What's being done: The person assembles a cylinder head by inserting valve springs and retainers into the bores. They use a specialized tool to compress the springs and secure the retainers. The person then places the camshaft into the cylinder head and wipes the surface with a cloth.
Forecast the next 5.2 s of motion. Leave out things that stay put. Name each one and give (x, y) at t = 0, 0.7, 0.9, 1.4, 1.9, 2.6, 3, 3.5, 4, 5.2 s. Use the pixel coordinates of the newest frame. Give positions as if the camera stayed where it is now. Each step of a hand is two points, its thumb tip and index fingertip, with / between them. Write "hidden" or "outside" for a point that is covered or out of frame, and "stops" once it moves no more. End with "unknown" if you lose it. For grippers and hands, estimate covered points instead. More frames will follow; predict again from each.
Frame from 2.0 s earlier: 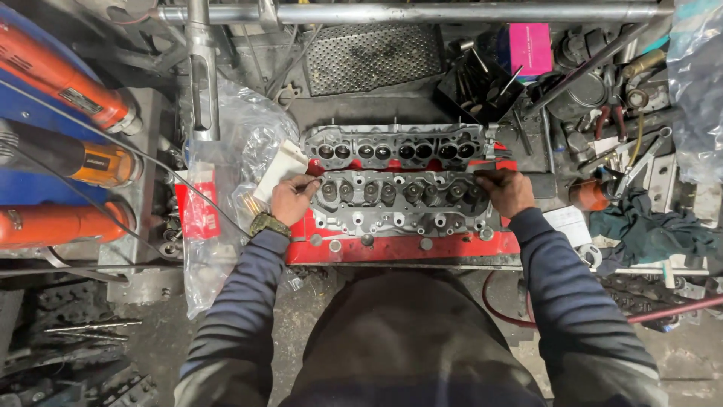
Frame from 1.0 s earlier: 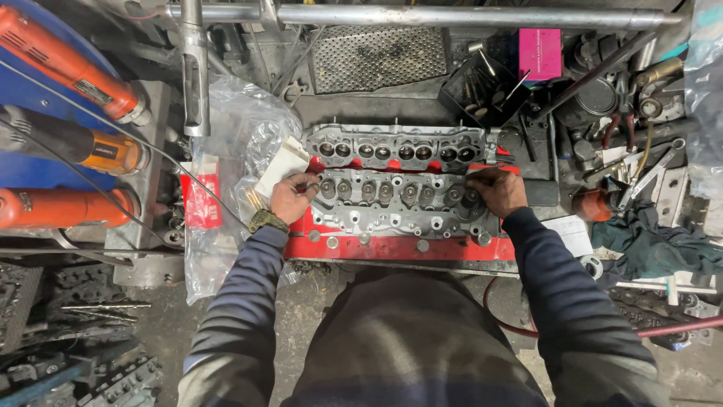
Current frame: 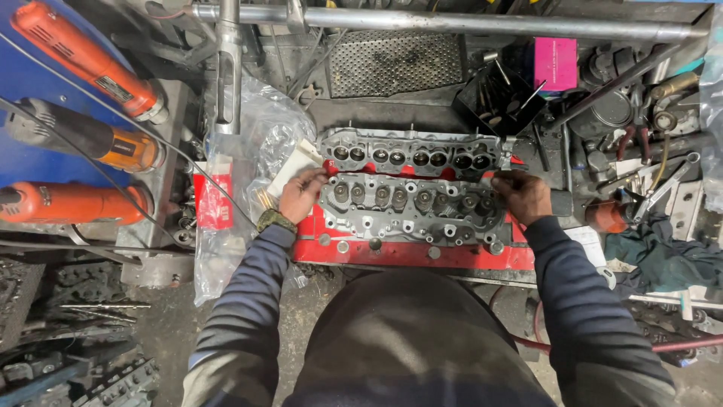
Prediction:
aluminium camshaft housing: (411, 154) (407, 158) (409, 156) (414, 150) (417, 154) (419, 154) (420, 154) (421, 153) (418, 155) (431, 196)
left hand: (321, 180)/(326, 172) (329, 135)/(316, 150) (329, 130)/(318, 147) (322, 125)/(315, 138) (322, 135)/(317, 146) (321, 137)/(316, 146) (318, 142)/(316, 146) (318, 144)/(315, 146) (315, 145)/(314, 149) (321, 181)/(320, 179)
right hand: (492, 184)/(499, 178) (502, 123)/(496, 143) (496, 123)/(495, 132) (511, 129)/(527, 147) (517, 142)/(517, 153) (518, 139)/(522, 151) (533, 143)/(521, 152) (536, 144)/(525, 153) (533, 145)/(522, 155) (547, 194)/(545, 190)

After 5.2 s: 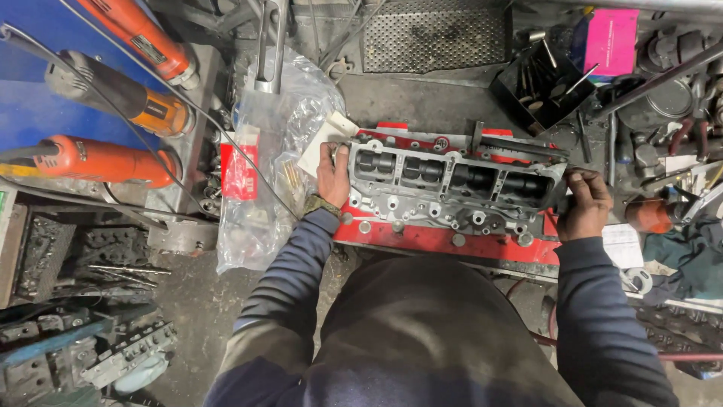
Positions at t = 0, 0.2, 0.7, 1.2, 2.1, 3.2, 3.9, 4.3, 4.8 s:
round metal valve shim: (525, 239) (525, 239) (525, 239) (525, 239) (525, 239) (525, 239) (525, 239) (548, 240) hidden
left hand: (342, 150)/(340, 149) (347, 156)/(340, 149) (346, 158)/(339, 152) (344, 159)/(338, 150) (345, 158)/(339, 152) (348, 154)/(343, 153) (340, 147)/(348, 160) (343, 185)/(348, 190) (390, 267)/(390, 271)
right hand: (576, 181)/(575, 177) (578, 183)/(575, 179) (579, 181)/(576, 176) (576, 178)/(571, 175) (577, 175)/(573, 169) (569, 173)/(569, 173) (588, 200)/(584, 203) (539, 251)/(556, 243) (534, 249)/(542, 243)

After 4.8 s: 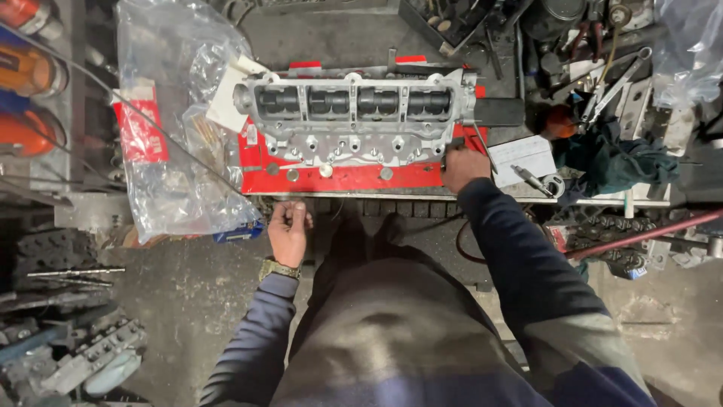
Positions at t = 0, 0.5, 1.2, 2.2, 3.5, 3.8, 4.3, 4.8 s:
left hand: (299, 205)/(301, 209) (303, 229)/(303, 231) (308, 218)/(306, 215) (386, 179)/(390, 171) (320, 173)/(313, 158) (293, 179)/(294, 174) (286, 174)/(289, 168) (275, 173)/(279, 165)
right hand: (445, 170)/(453, 164) (431, 190)/(449, 182) (385, 192)/(402, 174) (400, 147)/(389, 116) (401, 142)/(391, 109) stops

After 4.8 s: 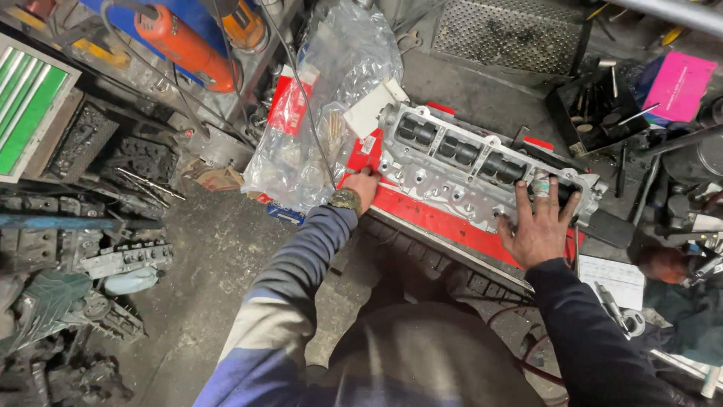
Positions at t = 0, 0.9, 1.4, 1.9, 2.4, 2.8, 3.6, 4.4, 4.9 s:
green cloth: (687, 314) (687, 314) (687, 314) (687, 314) (687, 314) outside (645, 371) (596, 331) (450, 270)
left hand: (372, 184)/(377, 179) (439, 81)/(443, 70) (474, 110)/(477, 112) (474, 114)/(494, 106) (509, 171)/(522, 153) (472, 250)/(476, 242) (643, 337)/(660, 358) (608, 360)/(619, 320) (420, 245)/(465, 262)
right hand: (505, 214)/(521, 181) (508, 204)/(538, 160) (507, 193)/(536, 154) (514, 195)/(540, 156) (548, 220)/(568, 204) outside outside (644, 374)/(642, 370) (410, 321)/(453, 282)

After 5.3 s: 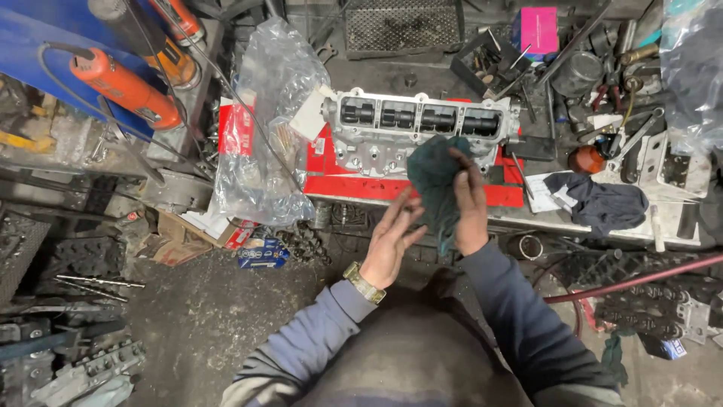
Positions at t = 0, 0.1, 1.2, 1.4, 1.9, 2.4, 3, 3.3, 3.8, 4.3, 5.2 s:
green cloth: (438, 183) (406, 194) (427, 197) (443, 178) (475, 194) (622, 190) (621, 198) stops
left hand: (408, 211)/(409, 189) (422, 202)/(394, 172) (394, 179)/(412, 177) (393, 190)/(441, 191) (457, 181)/(481, 182) (487, 184)/(509, 188) (384, 231)/(385, 225) (328, 173)/(330, 167) (314, 92)/(324, 102) (311, 100)/(322, 106) (313, 99)/(322, 102)
right hand: (458, 173)/(447, 150) (422, 192)/(408, 168) (436, 196)/(458, 167) (453, 181)/(471, 152) (484, 196)/(507, 170) (648, 174)/(673, 156) (589, 189)/(602, 179) (539, 138)/(542, 130) (528, 106)/(524, 109) (524, 110)/(517, 116) (524, 106)/(516, 112)

